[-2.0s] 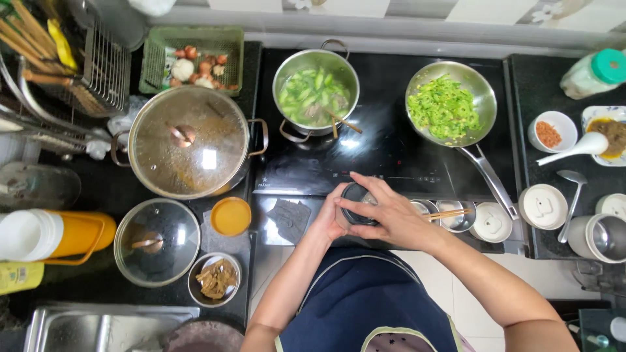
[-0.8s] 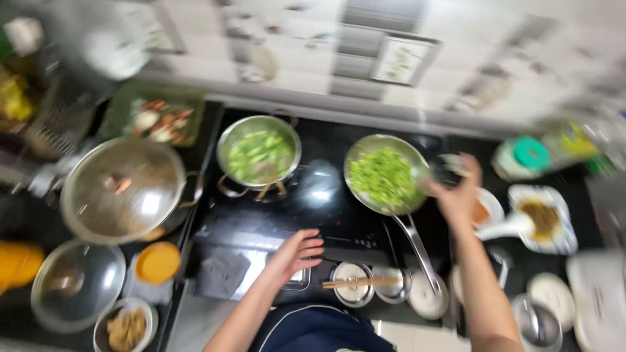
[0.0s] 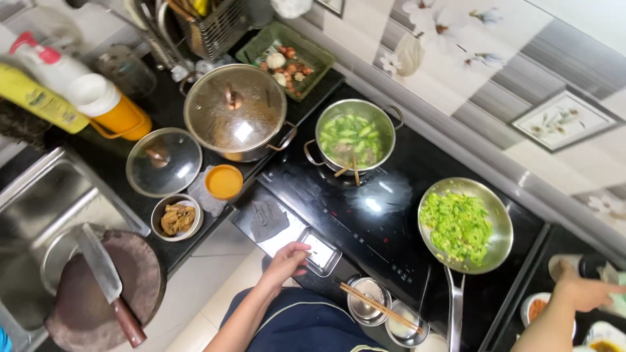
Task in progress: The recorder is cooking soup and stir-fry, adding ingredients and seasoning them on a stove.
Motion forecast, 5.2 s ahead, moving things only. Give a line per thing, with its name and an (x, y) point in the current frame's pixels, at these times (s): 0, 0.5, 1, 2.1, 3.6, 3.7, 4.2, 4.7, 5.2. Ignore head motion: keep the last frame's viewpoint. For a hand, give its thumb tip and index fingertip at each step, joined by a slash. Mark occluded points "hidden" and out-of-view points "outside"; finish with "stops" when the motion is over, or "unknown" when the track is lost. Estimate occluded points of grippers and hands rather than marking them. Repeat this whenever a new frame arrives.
pair of wooden cooking chopsticks: (350, 167) (350, 167) (360, 119) (351, 130) (352, 135) (349, 141) (363, 138) (365, 135) (373, 171)
left hand: (305, 253)/(310, 250) (301, 248)/(307, 245) (252, 217)/(260, 216) (248, 219)/(255, 217) (260, 225)/(266, 223) (259, 226)/(266, 224) (258, 228)/(266, 225) (264, 226)/(271, 224) (305, 249)/(316, 225)
right hand: (561, 263)/outside (337, 191)/(365, 161) (356, 114)/(358, 114) (349, 130)/(351, 126) (362, 133)/(360, 129) (356, 136)/(355, 132) (370, 130)/(369, 127) (365, 140)/(366, 128) (372, 177)/(374, 170)

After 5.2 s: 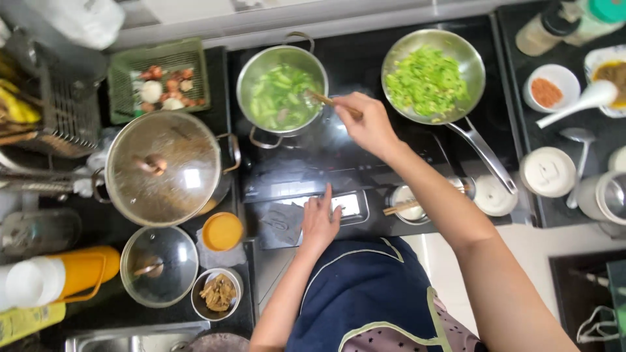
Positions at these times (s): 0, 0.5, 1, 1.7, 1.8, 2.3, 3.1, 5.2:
pair of wooden cooking chopsticks: (331, 102) (391, 95) (426, 102) (301, 119) (294, 118) (274, 86) (346, 122) hidden
left hand: (339, 211)/(329, 186) (417, 195)/(417, 168) (430, 189)/(424, 164) (337, 222)/(331, 210) (318, 233)/(312, 223) (285, 256)/(279, 248) (325, 224)/(325, 214) (230, 283)/(222, 273)
right hand: (339, 108)/(335, 100) (416, 96)/(404, 89) (457, 106)/(441, 97) (312, 114)/(308, 111) (302, 110)/(298, 109) (287, 81)/(285, 83) (355, 164)/(349, 146) (386, 126)/(376, 112)

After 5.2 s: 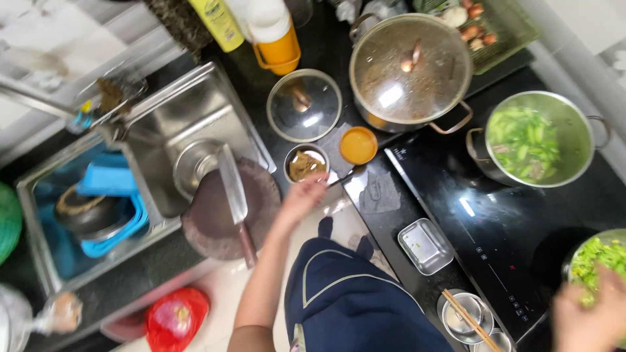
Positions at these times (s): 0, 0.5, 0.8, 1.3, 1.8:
orange thermos with white top: (274, 35) (274, 35) (269, 36) (248, 39) (291, 138)
left hand: (324, 187)/(329, 176) (277, 65)/(230, 39) (282, 51)/(236, 20) (269, 45)/(218, 28) (299, 162)/(288, 122)
right hand: (582, 292)/(594, 275) (393, 244)/(396, 225) (393, 248)/(398, 228) (397, 242)/(401, 227) (385, 255)/(390, 238)

